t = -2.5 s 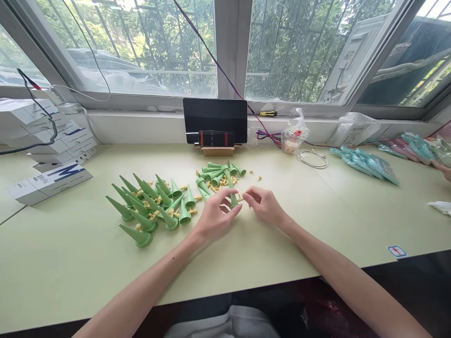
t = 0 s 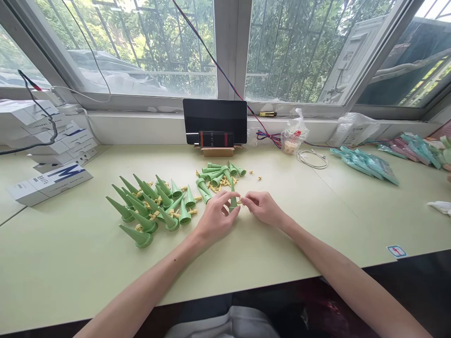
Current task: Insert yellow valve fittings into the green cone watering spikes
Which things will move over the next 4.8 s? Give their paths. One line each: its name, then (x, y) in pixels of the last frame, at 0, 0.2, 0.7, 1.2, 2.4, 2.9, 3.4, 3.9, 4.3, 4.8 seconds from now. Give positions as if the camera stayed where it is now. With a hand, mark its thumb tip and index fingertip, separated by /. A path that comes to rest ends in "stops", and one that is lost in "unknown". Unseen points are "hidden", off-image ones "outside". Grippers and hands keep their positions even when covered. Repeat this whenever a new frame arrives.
right hand: (242, 199)/(249, 209) (241, 202)/(242, 202) (242, 201)/(246, 209) (241, 203)/(242, 203) (241, 202)/(241, 202) (242, 202)/(243, 206) (242, 201)/(246, 209) (240, 204)/(240, 206) (240, 204)/(242, 208) (242, 204)/(245, 210)

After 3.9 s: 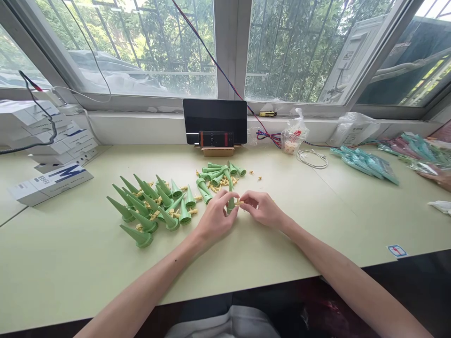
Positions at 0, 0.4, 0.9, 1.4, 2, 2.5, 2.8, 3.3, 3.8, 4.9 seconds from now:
right hand: (240, 204)/(240, 206) (240, 204)/(242, 208) (242, 204)/(246, 210) (243, 202)/(252, 211) (240, 205)/(244, 211) (240, 204)/(242, 209) (240, 204)/(241, 208) (241, 205)/(244, 210) (241, 204)/(246, 211) (242, 204)/(249, 211)

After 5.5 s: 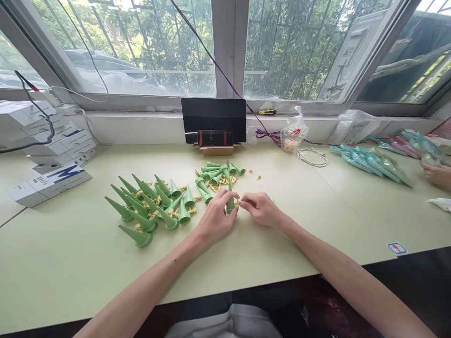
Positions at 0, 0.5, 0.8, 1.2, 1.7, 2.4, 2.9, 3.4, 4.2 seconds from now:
green cone watering spike: (230, 200) (230, 200) (230, 200) (232, 198) (237, 199) (232, 198) (233, 196) (232, 199) (192, 173)
left hand: (237, 206)/(241, 201) (237, 206)/(241, 201) (237, 206)/(240, 201) (239, 206)/(240, 188) (245, 209)/(245, 189) (238, 206)/(236, 181) (235, 206)/(232, 179) (234, 202)/(237, 195) (198, 172)/(200, 172)
right hand: (241, 203)/(248, 210) (241, 203)/(249, 210) (240, 202)/(247, 210) (239, 203)/(246, 211) (237, 211)/(247, 214) (240, 203)/(245, 210) (240, 201)/(246, 209) (240, 200)/(243, 207) (244, 195)/(259, 202)

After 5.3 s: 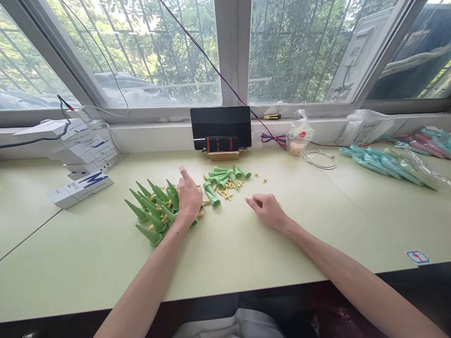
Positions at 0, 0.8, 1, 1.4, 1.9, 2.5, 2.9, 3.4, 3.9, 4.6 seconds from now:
green cone watering spike: (212, 198) (212, 198) (212, 198) (215, 198) (218, 199) (220, 202) (220, 199) (235, 191) stops
yellow valve fitting: (275, 205) (275, 205) (275, 205) (275, 205) (275, 205) (276, 207) (272, 212) (265, 211) (263, 211) (256, 209)
left hand: (194, 189)/(182, 165) (229, 190)/(232, 186) (247, 208)/(239, 219) (225, 192)/(230, 186) (221, 196)/(220, 196) (223, 203)/(224, 200) (224, 196)/(225, 192) (238, 196)/(232, 186) (241, 197)/(237, 188) (245, 203)/(245, 201)
right hand: (248, 199)/(263, 207) (262, 184)/(265, 190) (266, 181)/(274, 191) (271, 180)/(274, 185) (274, 186)/(275, 190) (272, 195)/(279, 199) (265, 200)/(276, 201) (268, 205)/(272, 207) (267, 208)/(268, 207) (259, 198)/(260, 205)

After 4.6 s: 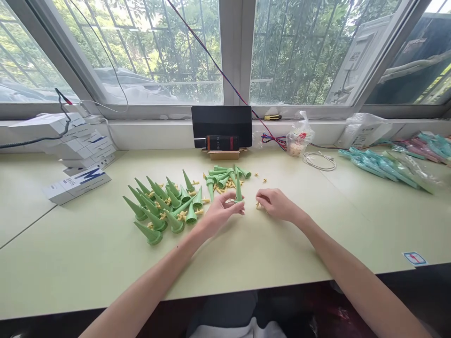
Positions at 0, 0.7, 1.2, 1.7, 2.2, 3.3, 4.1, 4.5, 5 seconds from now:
yellow valve fitting: (259, 206) (251, 199) (249, 195) (246, 199) (246, 200) (248, 202) (249, 200) stops
left hand: (245, 202)/(245, 200) (246, 201)/(241, 202) (249, 206)/(245, 202) (249, 207)/(244, 206) (248, 207)/(244, 205) (249, 210)/(239, 212) (250, 210)/(239, 212) (249, 207)/(241, 210) (245, 208)/(245, 205)
right hand: (259, 198)/(259, 205) (252, 196)/(250, 199) (253, 194)/(250, 194) (248, 199)/(247, 199) (249, 199)/(248, 201) (249, 199)/(252, 207) (250, 195)/(253, 207) (251, 193)/(255, 205) (251, 193)/(256, 208)

